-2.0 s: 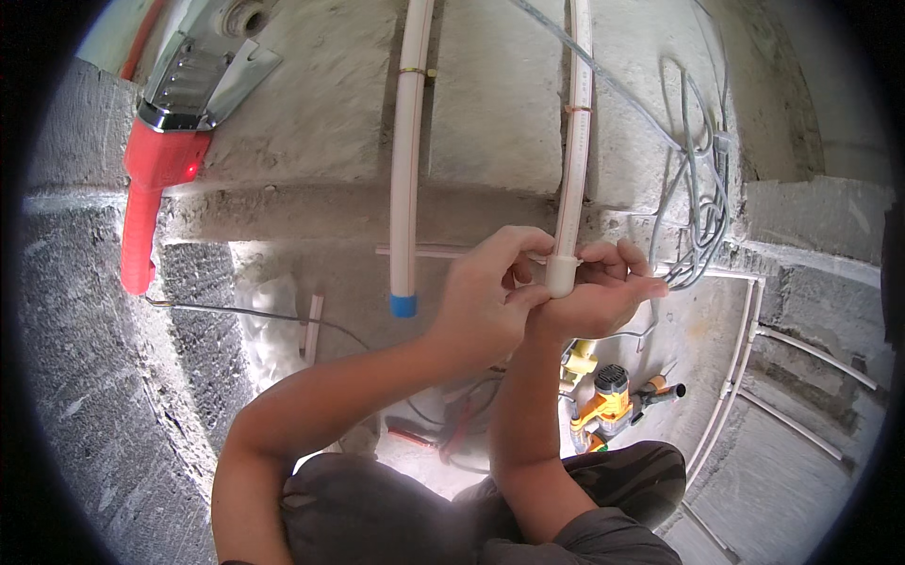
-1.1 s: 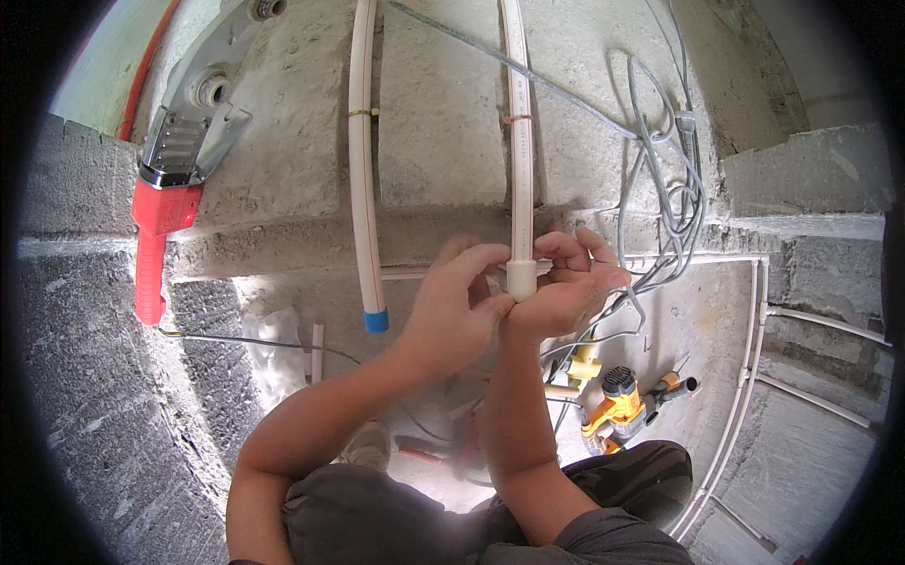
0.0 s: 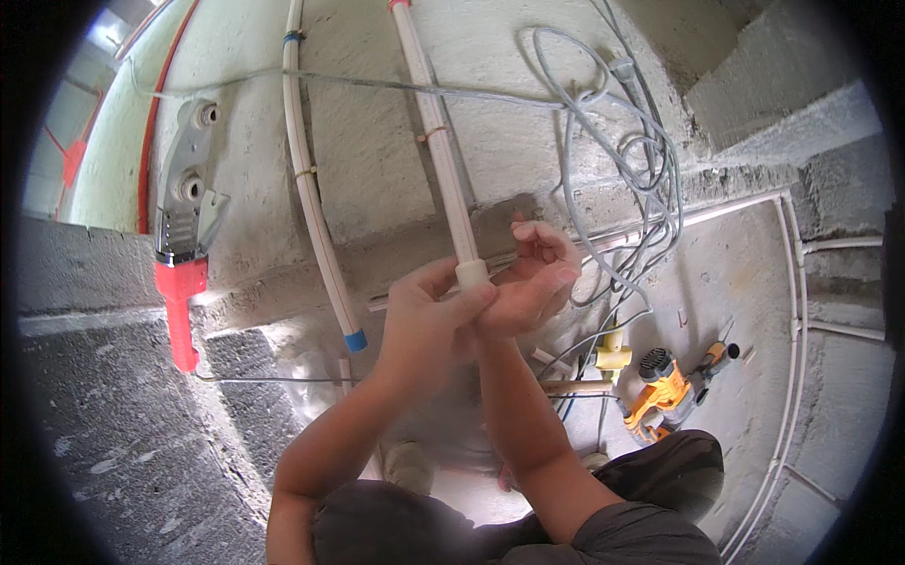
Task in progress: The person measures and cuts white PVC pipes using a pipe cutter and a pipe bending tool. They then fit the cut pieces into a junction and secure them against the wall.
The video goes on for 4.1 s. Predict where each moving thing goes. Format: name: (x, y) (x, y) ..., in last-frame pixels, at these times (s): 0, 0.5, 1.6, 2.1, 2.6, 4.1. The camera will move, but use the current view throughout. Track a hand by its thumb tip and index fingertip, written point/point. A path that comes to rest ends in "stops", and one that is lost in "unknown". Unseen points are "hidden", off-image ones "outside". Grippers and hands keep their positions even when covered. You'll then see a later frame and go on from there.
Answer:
left hand: (490, 286)/(490, 270) (472, 285)/(473, 268) (406, 191)/(405, 210) (418, 199)/(428, 223) (418, 212)/(430, 238) (430, 225)/(442, 248)
right hand: (575, 279)/(538, 229) (476, 291)/(452, 282) (444, 261)/(424, 281) (454, 275)/(430, 288) (459, 283)/(429, 292) (465, 300)/(427, 284)

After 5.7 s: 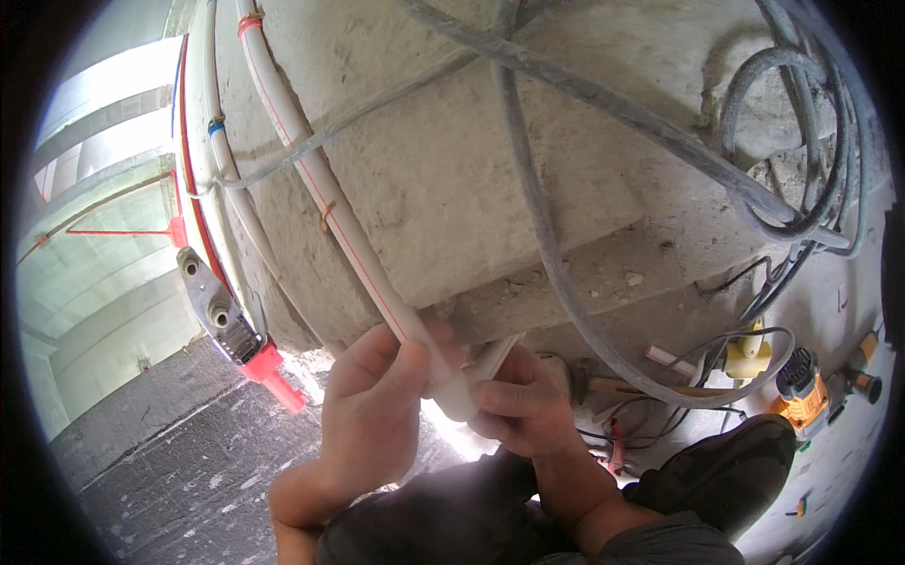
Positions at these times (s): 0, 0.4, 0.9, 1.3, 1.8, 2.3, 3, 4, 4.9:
left hand: (410, 340)/(441, 328) (409, 339)/(440, 326) (398, 338)/(438, 327) (402, 340)/(441, 329) (398, 340)/(438, 328) (416, 350)/(440, 324) (356, 323)/(435, 324) (393, 329)/(450, 333) (459, 422)/(432, 352)

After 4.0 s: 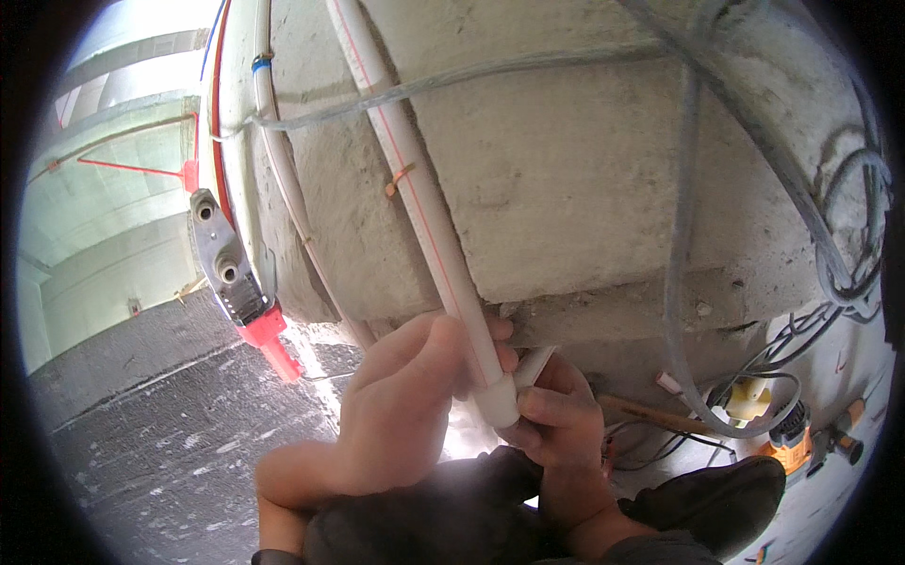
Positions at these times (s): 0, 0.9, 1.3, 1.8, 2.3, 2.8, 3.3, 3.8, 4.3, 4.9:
left hand: (443, 319)/(494, 331) (490, 426)/(474, 349) (528, 402)/(478, 348) (542, 389)/(489, 327) (537, 380)/(497, 330) (535, 404)/(485, 355) (574, 516)/(571, 490) (578, 462)/(572, 448) (549, 504)/(537, 493) (496, 306)/(504, 297)
right hand: (524, 400)/(482, 356) (511, 394)/(494, 371) (552, 350)/(520, 348) (546, 380)/(559, 327) (545, 386)/(542, 324) (559, 375)/(553, 320) (684, 446)/(692, 413) (732, 463)/(731, 452) (709, 433)/(717, 422) (700, 378)/(718, 353)

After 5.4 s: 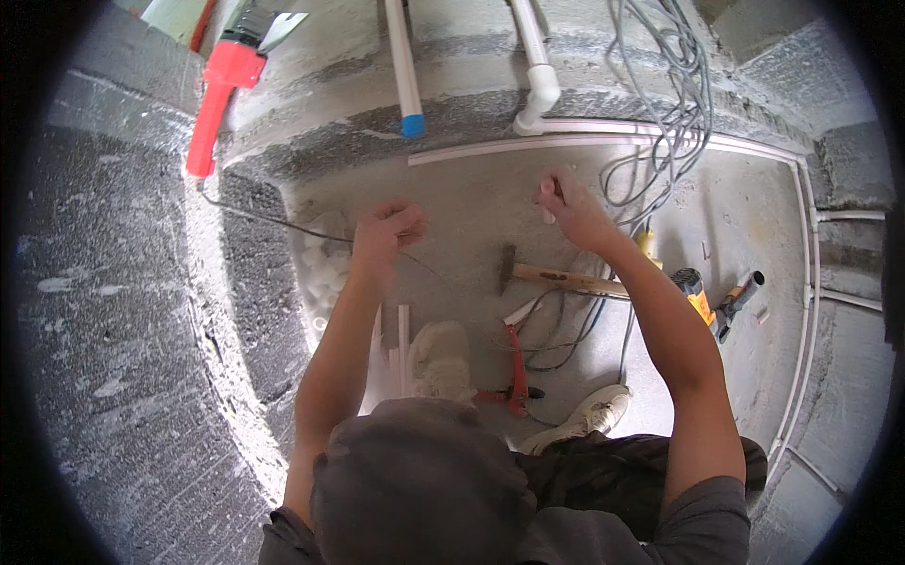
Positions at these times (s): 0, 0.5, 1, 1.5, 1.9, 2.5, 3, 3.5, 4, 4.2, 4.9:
short white pipe offcut: (549, 202) (440, 179) (510, 215) (551, 223) (575, 237) (560, 252) (545, 246) (555, 230) (547, 262) stops
medium white pipe piece: hidden hidden hidden hidden hidden hidden hidden hidden (397, 239) (410, 225) (386, 130)
long white pipe with open end: (601, 140) (601, 140) (601, 140) (601, 140) (601, 140) (601, 140) (601, 140) (601, 140) (601, 140) (601, 140) (582, 133)
left hand: (408, 207)/(411, 205) (398, 165)/(407, 161) (374, 334)/(373, 330) (413, 350)/(404, 335) (379, 381)/(383, 360) (396, 394)/(399, 364) (427, 372)/(422, 340) (393, 386)/(406, 372) (368, 244)/(373, 233) (426, 226)/(436, 217) (362, 121)/(345, 96)
right hand: (537, 194)/(544, 194) (429, 166)/(425, 156) (496, 219)/(499, 208) (545, 228)/(548, 214) (566, 244)/(568, 232) (557, 254)/(552, 235) (545, 256)/(540, 238) (549, 237)/(544, 235) (471, 263)/(469, 207) (405, 259)/(401, 228) (474, 139)/(471, 139)

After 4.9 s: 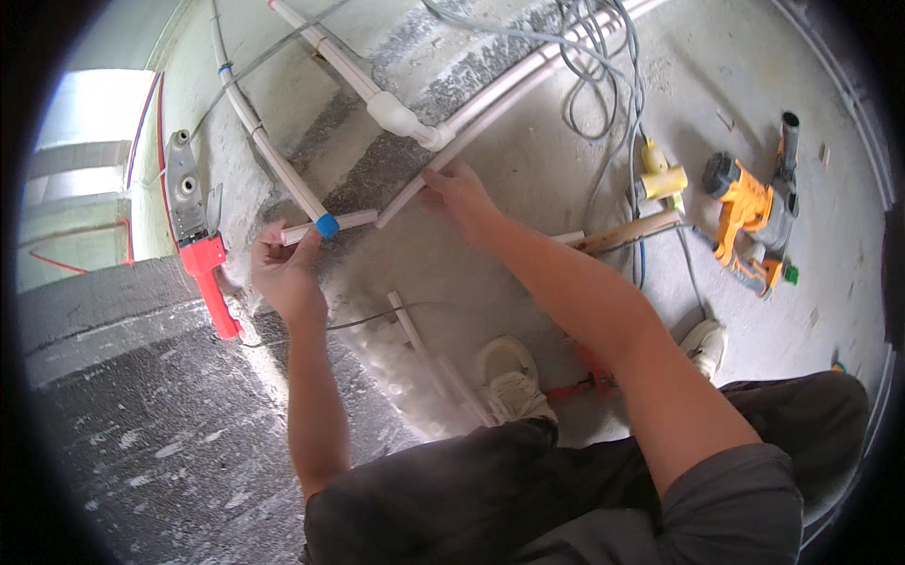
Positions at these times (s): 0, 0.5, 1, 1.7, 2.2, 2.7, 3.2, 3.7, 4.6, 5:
medium white pipe piece: (334, 225) (325, 213) (339, 205) (329, 212) (330, 220) (333, 218) (330, 211) stops
long white pipe with open end: (516, 95) (491, 90) (511, 80) (480, 108) (485, 116) (504, 104) (521, 85) (534, 71) stops
left hand: (309, 232)/(285, 223) (299, 226)/(281, 223) (304, 222)/(283, 217) (296, 219)/(281, 199) (306, 235)/(279, 208) (319, 232)/(289, 199) (329, 215)/(308, 195) (327, 218)/(308, 188) (334, 220)/(305, 186) (337, 217)/(297, 184)
right hand: (423, 171)/(428, 169) (399, 174)/(403, 172) (395, 171)/(394, 175) (385, 206)/(389, 196) (378, 214)/(380, 212) (383, 221)/(389, 209) (390, 201)/(391, 187) stops

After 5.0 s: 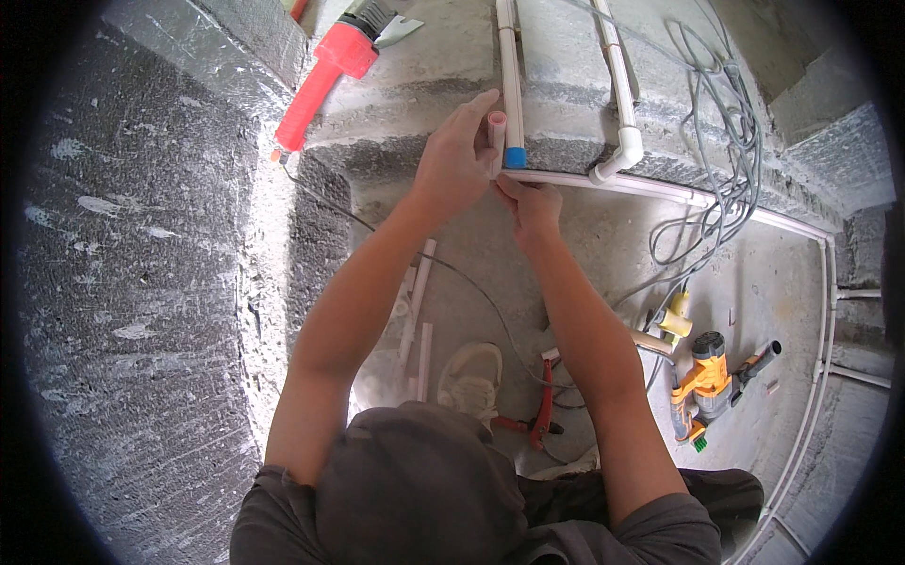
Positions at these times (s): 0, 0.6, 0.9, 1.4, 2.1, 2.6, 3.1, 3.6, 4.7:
medium white pipe piece: (496, 143) (496, 143) (496, 145) (498, 150) (498, 140) (491, 151) (528, 156) (529, 142) (527, 138)
left hand: (490, 152)/(494, 98) (489, 154)/(492, 109) (485, 159)/(481, 121) (497, 167)/(486, 158) (499, 167)/(490, 156) (505, 179)/(492, 166) (527, 179)/(516, 174) (528, 166)/(516, 163) (523, 135)/(507, 119)
right hand: (503, 176)/(509, 166) (503, 175)/(511, 162) (503, 176)/(512, 163) (505, 177)/(511, 165) (507, 177)/(511, 167) (513, 183)/(517, 173) (517, 183)/(515, 170) (529, 180)/(520, 173) (524, 171)/(516, 166)

